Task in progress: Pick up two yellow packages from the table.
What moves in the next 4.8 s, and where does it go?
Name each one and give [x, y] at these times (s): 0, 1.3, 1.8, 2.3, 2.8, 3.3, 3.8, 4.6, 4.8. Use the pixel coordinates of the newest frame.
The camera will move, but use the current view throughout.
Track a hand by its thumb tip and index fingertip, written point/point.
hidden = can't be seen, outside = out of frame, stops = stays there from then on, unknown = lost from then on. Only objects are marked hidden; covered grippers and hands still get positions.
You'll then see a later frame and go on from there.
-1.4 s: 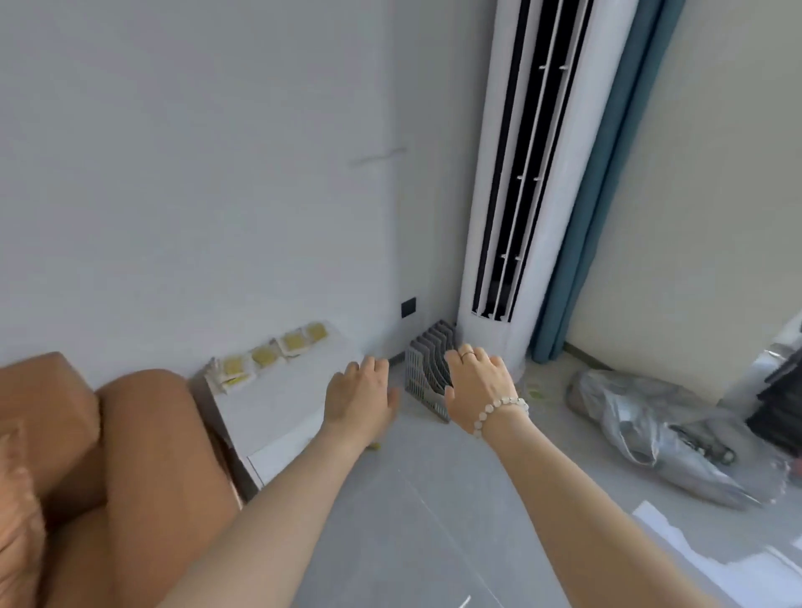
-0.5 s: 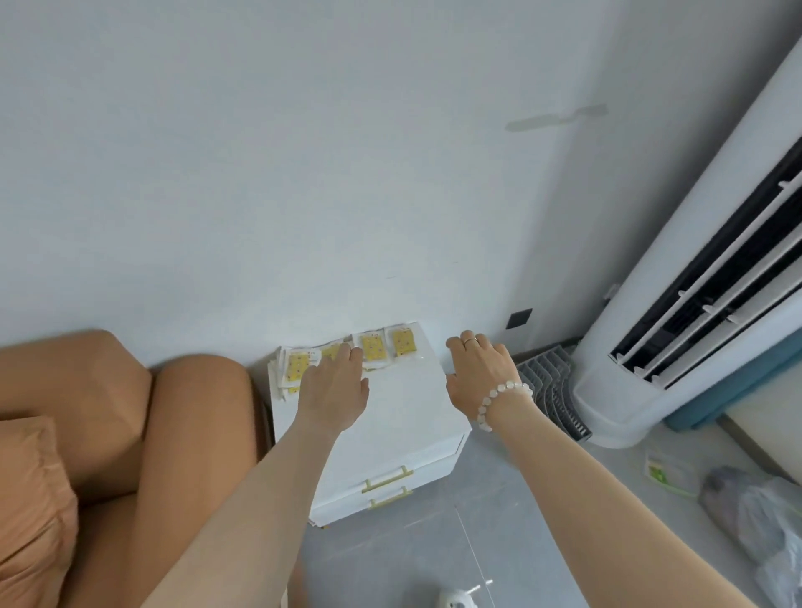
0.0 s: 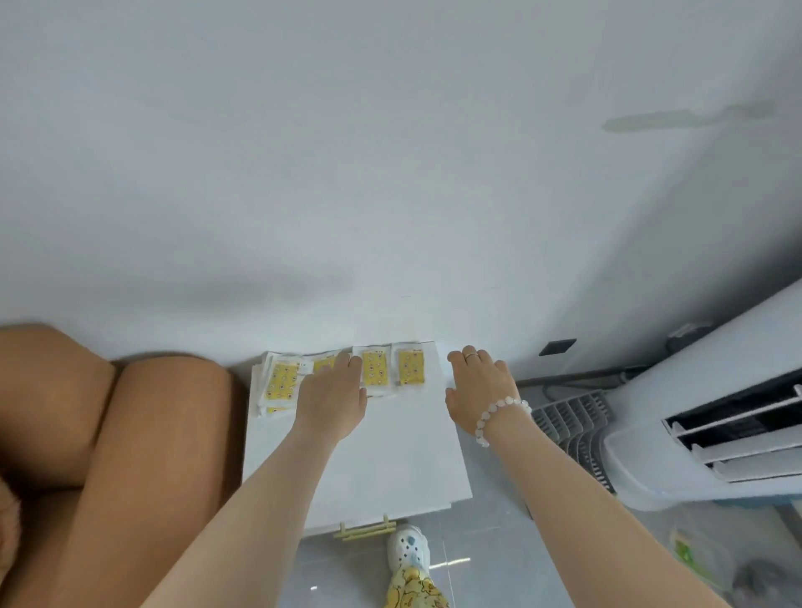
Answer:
yellow patterned package: [411, 367] [412, 365] [417, 364] [432, 384] [426, 391] hidden hidden hidden hidden
yellow patterned package: [373, 369] [373, 369] [373, 369] [373, 369] [375, 365] [359, 361] [404, 387] [415, 404] [422, 405]
left hand: [362, 400]/[351, 379] [365, 396]/[360, 390] [353, 391]/[348, 388] [374, 361]/[349, 365] [370, 369]/[354, 369] [341, 363]/[341, 356] [386, 388]/[390, 385] [376, 368]/[355, 378] [378, 372]/[361, 379]
right hand: [449, 380]/[451, 357] [404, 363]/[423, 368] [411, 362]/[415, 364] [421, 384]/[419, 383] [414, 388]/[414, 387] unknown

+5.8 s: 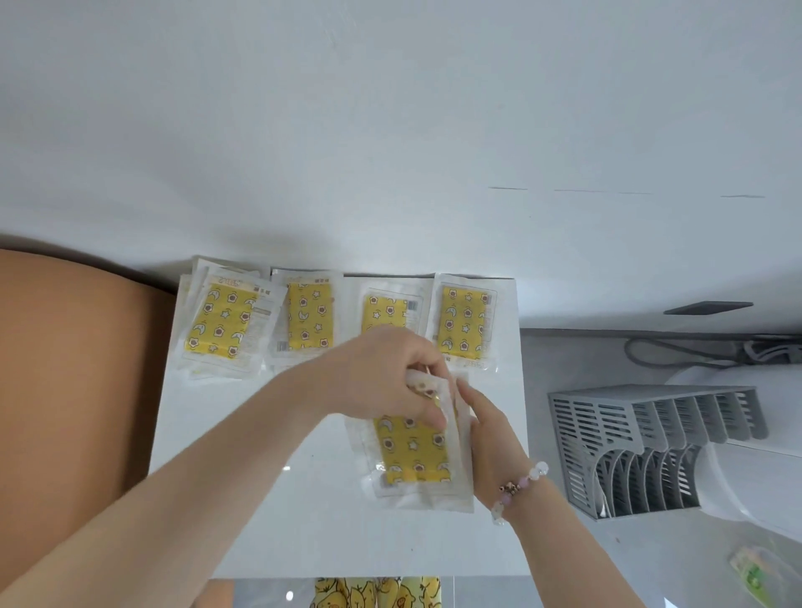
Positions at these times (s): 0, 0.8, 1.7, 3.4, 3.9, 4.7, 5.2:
yellow patterned package: [412, 441] [445, 434] [472, 425] [431, 417] [462, 401] [634, 482] hidden
yellow patterned package: [385, 316] [385, 316] [361, 327] [357, 397] [373, 423] hidden hidden
left hand: [454, 424]/[450, 402] [410, 298]/[410, 299] [371, 336]/[337, 317] [378, 381]/[367, 366] [397, 412]/[391, 394] [430, 390]/[429, 382] unknown
right hand: [453, 377]/[408, 397] [407, 447]/[406, 426] [442, 428]/[436, 416] [446, 396]/[421, 381] [415, 405]/[419, 397] [548, 430]/[530, 420] unknown

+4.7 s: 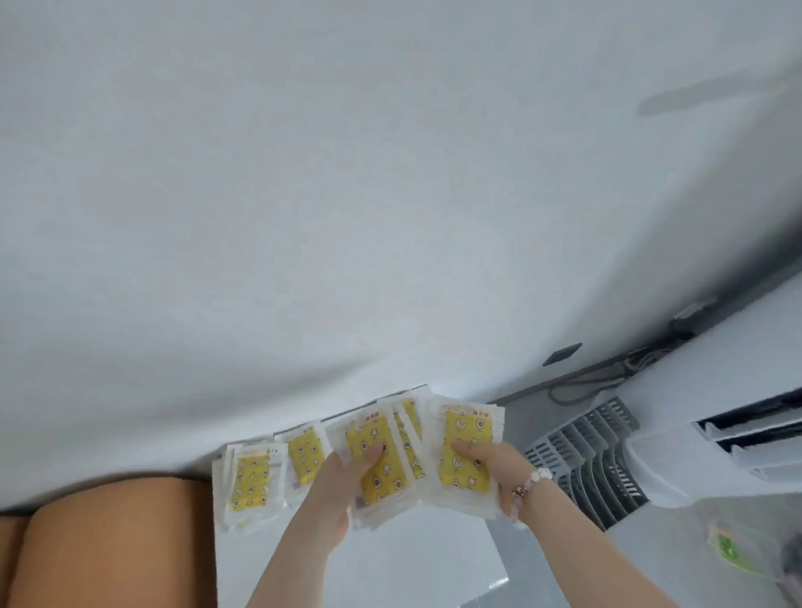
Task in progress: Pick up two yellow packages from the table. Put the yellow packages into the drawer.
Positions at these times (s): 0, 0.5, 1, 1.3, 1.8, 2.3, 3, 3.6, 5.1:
yellow patterned package: [465, 451] [613, 436] outside outside hidden hidden hidden hidden hidden
yellow patterned package: [376, 460] [507, 412] [716, 578] outside hidden hidden hidden hidden hidden
left hand: [384, 444]/[384, 442] [500, 437]/[512, 405] [697, 602]/[725, 584] outside unknown
right hand: [445, 447]/[442, 448] [591, 429]/[574, 422] outside outside unknown

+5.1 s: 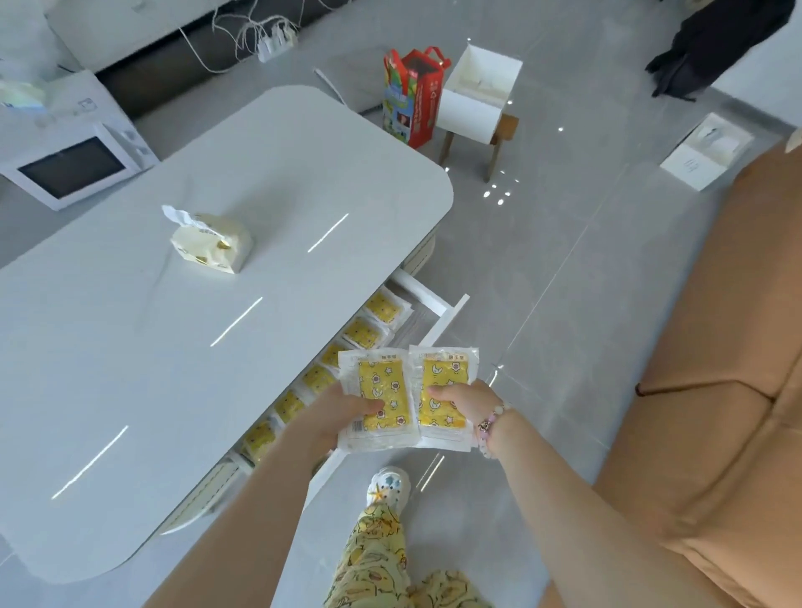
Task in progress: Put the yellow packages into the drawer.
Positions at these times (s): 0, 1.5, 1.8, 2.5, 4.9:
yellow patterned package: [444, 394] hidden [347, 357] [343, 349] [340, 368]
yellow patterned package: [383, 395] [325, 387] [320, 394] [317, 399] [318, 433]
left hand: [387, 409]/[383, 392] [334, 389]/[321, 381] [325, 396]/[316, 393] [320, 403]/[314, 395] [294, 453]/[297, 451]

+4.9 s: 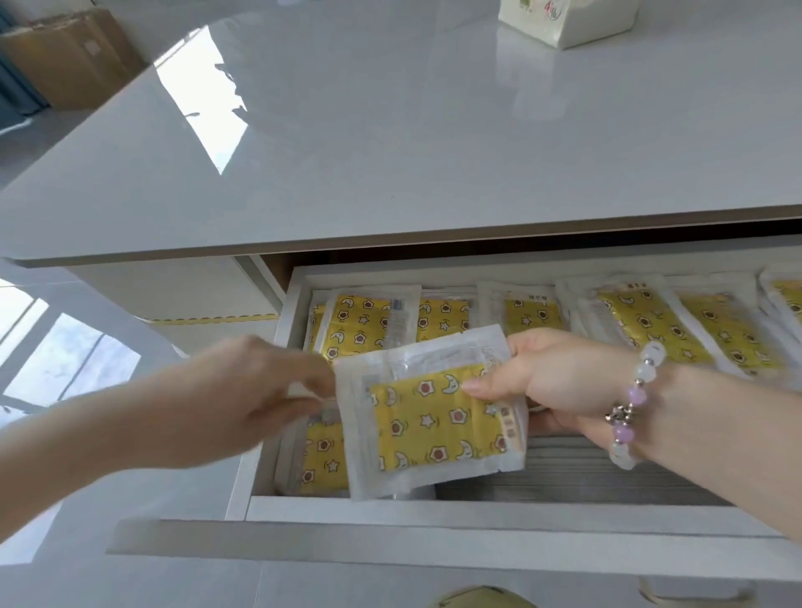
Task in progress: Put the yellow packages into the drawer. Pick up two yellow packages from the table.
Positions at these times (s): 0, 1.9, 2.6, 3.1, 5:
yellow patterned package: [649, 323] [654, 324] [657, 300] [556, 369] [510, 474]
yellow patterned package: [436, 417] [356, 488] stops
left hand: [346, 397]/[354, 402] [537, 358]/[536, 370] [673, 290]/[570, 308] [550, 369]/[527, 358] [493, 433]/[475, 406]
right hand: [457, 395]/[448, 393] [625, 309]/[721, 340] [607, 291]/[643, 302] [626, 289]/[618, 305] [528, 428]/[533, 417]

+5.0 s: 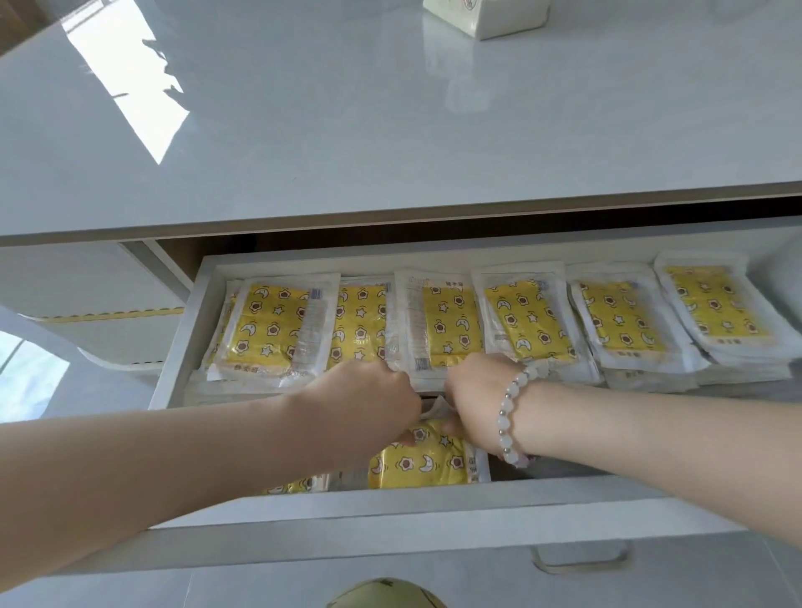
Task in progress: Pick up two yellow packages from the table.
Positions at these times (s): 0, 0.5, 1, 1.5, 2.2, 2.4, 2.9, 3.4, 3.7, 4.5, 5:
yellow patterned package: [424, 458] [419, 458] [410, 463] [425, 439] hidden hidden hidden hidden hidden hidden hidden
left hand: [412, 419]/[397, 394] [394, 405]/[379, 403] [388, 410]/[381, 402] [363, 416]/[350, 421] unknown
right hand: [445, 412]/[453, 401] [439, 407]/[461, 397] [440, 400]/[453, 406] [464, 359]/[487, 380] unknown

